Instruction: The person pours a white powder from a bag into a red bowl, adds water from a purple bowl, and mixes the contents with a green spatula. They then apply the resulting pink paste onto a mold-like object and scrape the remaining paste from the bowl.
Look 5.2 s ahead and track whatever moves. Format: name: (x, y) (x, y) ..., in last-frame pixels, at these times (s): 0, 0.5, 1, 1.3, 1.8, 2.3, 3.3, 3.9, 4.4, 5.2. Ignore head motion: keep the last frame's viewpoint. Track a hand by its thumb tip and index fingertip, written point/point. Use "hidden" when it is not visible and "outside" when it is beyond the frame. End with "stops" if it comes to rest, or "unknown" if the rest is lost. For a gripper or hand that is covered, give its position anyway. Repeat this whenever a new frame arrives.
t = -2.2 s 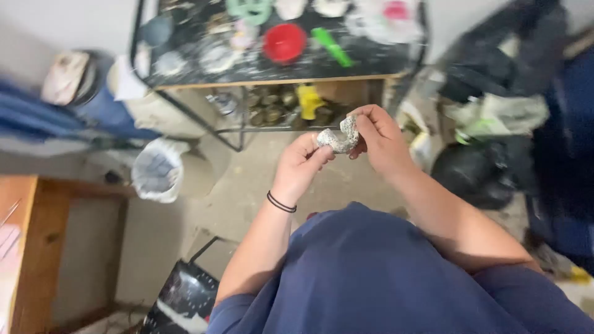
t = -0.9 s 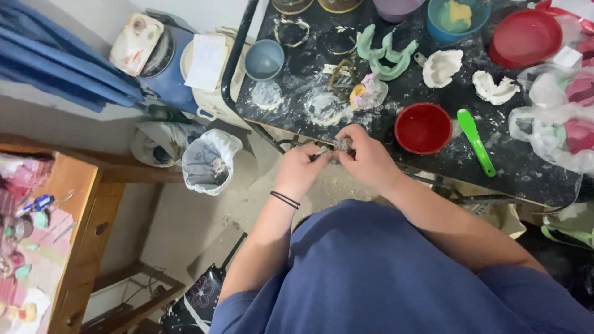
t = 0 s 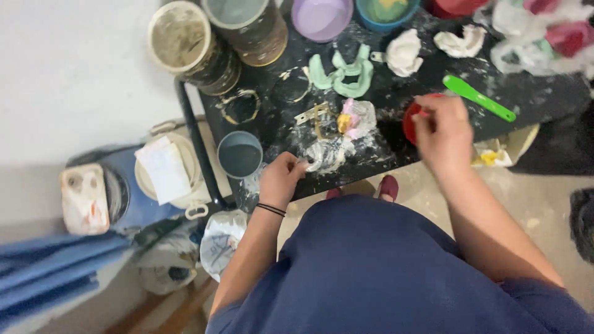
plaster-coated metal impression tray: (322, 158) (321, 156) hidden hidden hidden (335, 155) stops
red mixing bowl: (418, 121) (430, 123) (437, 125) stops
white and red powder bag: outside outside outside outside outside outside (470, 85) (460, 79) (458, 74) (450, 71)
left hand: (305, 164)/(298, 166) (309, 167)/(296, 156) (403, 95)/(401, 83) outside outside outside (421, 112)/(411, 95) (418, 116)/(405, 104) (416, 118)/(406, 105) (417, 114)/(405, 105)
right hand: (417, 116)/(421, 99) (452, 140)/(454, 135) (482, 124)/(482, 118) outside outside (521, 131)/(516, 126) (582, 125)/(592, 93) (586, 100)/outside (593, 92)/outside outside

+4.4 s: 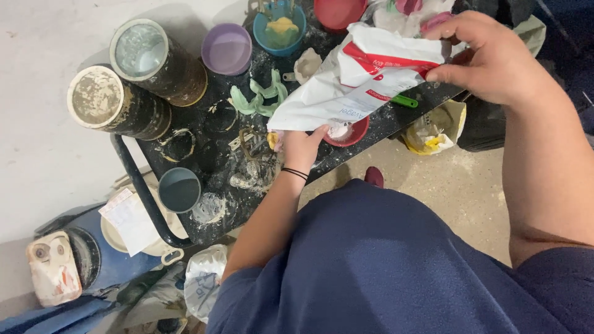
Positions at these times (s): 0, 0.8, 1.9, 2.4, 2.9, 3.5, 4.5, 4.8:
white and red powder bag: (357, 80) (349, 78) (355, 76) (352, 76) (345, 75) (346, 74) (382, 77) (371, 72)
left hand: (326, 126)/(317, 115) (324, 122)/(316, 116) (325, 120)/(317, 111) (325, 122)/(315, 114) (325, 120)/(317, 111) (324, 120)/(317, 109) (325, 113)/(323, 106) (323, 114)/(321, 108)
right hand: (431, 77)/(425, 36) (430, 38)/(430, 38) (438, 39)/(444, 38) (432, 43)/(434, 46) (423, 35)/(421, 34) (428, 27)/(428, 24) (469, 94)/(457, 52) (455, 73)/(493, 9)

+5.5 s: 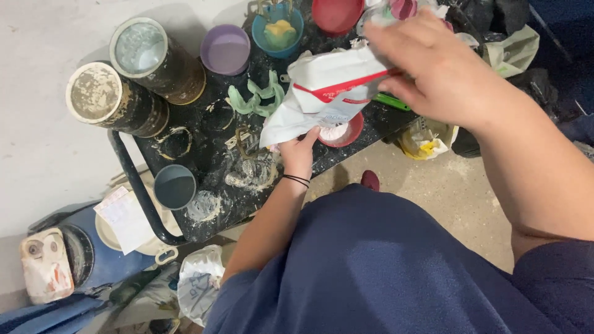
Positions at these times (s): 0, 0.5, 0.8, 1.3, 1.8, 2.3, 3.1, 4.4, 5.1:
red mixing bowl: (340, 129) (340, 129) (340, 129) (340, 129) (340, 129) (336, 128) (334, 122) (326, 122) (326, 122)
white and red powder bag: (327, 93) (323, 77) (330, 82) (331, 83) (371, 85) (392, 88) (532, 94) (460, 109) (455, 93)
left hand: (317, 126)/(308, 113) (315, 125)/(303, 110) (315, 126)/(304, 112) (317, 126)/(306, 112) (321, 123)/(316, 125) (317, 136)/(313, 114) (319, 139)/(316, 119) (407, 129)/(401, 113) (376, 134)/(369, 119)
right hand: (380, 79)/(368, 33) (384, 74)/outside (391, 84)/(392, 13) (399, 71)/(401, 5) (425, 91)/(422, 62) (444, 100)/(453, 78) (528, 138)/(543, 121) (468, 129)/(475, 118) (452, 102)/(461, 105)

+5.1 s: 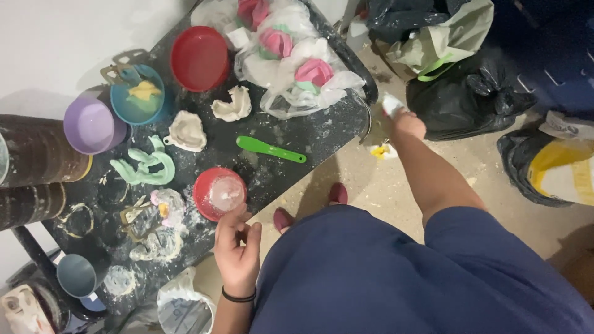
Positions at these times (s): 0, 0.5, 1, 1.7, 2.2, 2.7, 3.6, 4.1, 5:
red mixing bowl: (220, 194) (220, 194) (220, 194) (224, 192) (138, 258) (74, 280) (92, 237) (130, 232) (136, 232)
purple bowl: (93, 123) (93, 123) (93, 123) (93, 123) (93, 123) (93, 126) (80, 202) (126, 208) (117, 214)
left hand: (254, 224)/(244, 208) (255, 227)/(246, 211) (218, 241)/(207, 227) (153, 267)/(146, 254) (90, 285)/(127, 242) (42, 313)/(63, 277) (64, 271)/(94, 230) (105, 255)/(129, 218) (111, 253)/(135, 219)
right hand: (387, 118)/(400, 116) (372, 142)/(385, 113) (391, 150)/(396, 158) (241, 192)/(245, 183) (168, 238)/(175, 244) (110, 160)/(105, 137) (114, 238)/(95, 230) (166, 239)/(146, 236) (161, 239)/(145, 241)

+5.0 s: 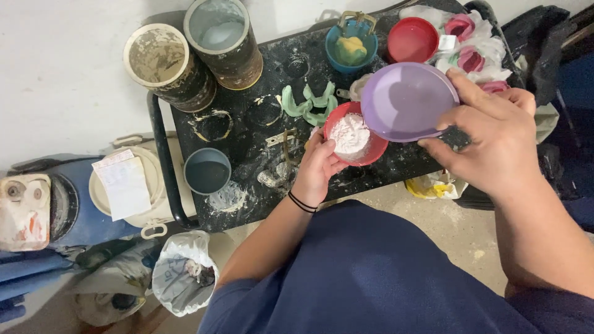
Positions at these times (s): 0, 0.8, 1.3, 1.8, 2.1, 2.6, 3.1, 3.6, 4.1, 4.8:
red mixing bowl: (355, 135) (357, 139) (357, 139) (327, 153) (278, 174) (264, 179) (326, 158) (397, 143) (404, 143) (397, 154)
purple bowl: (409, 102) (410, 104) (410, 105) (351, 59) (299, 51) stops
green spatula: (422, 131) (422, 131) (422, 131) (422, 131) (422, 131) (422, 131) (418, 128) (414, 134) (416, 151) (407, 164)
left hand: (332, 141)/(338, 128) (333, 143)/(338, 129) (334, 145)/(339, 129) (304, 158)/(313, 137) (256, 178)/(269, 147) (248, 183)/(249, 156) (312, 169)/(310, 135) (366, 137)/(384, 120) (375, 128)/(392, 119) (370, 133)/(390, 128)
right hand: (426, 137)/(443, 126) (428, 136)/(445, 132) (428, 135)/(446, 134) (365, 89)/(376, 81) (307, 75)/(315, 70) (317, 81)/(324, 62) (431, 142)/(439, 135) (454, 131)/(444, 135) (439, 140)/(445, 151) (430, 150)/(436, 161)

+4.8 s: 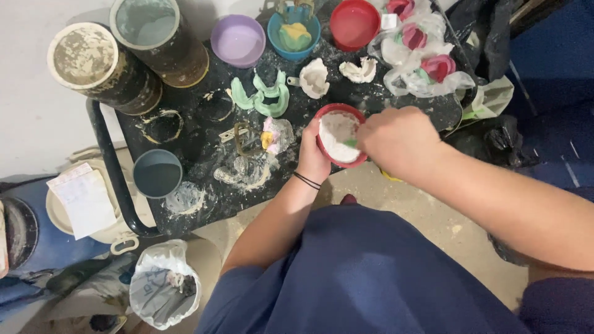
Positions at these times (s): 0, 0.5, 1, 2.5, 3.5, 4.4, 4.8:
red mixing bowl: (342, 135) (347, 143) (344, 145) (315, 135) (230, 155) (320, 145) (327, 148)
purple bowl: (238, 41) (238, 41) (238, 41) (238, 41) (240, 34) (354, 102) (362, 111)
green spatula: (352, 144) (348, 144) (361, 141) (334, 150) (235, 154) (353, 171) (366, 178)
left hand: (318, 119)/(338, 112) (325, 123)/(344, 119) (323, 125)/(342, 121) (291, 128)/(285, 119) (195, 161)/(208, 139) (290, 137)/(315, 117) (301, 137)/(324, 119)
right hand: (374, 128)/(381, 139) (373, 127)/(377, 138) (379, 124)/(384, 137) (344, 146)/(352, 123) (257, 70)/(263, 60) (381, 135)/(391, 120) (390, 138)/(401, 130)

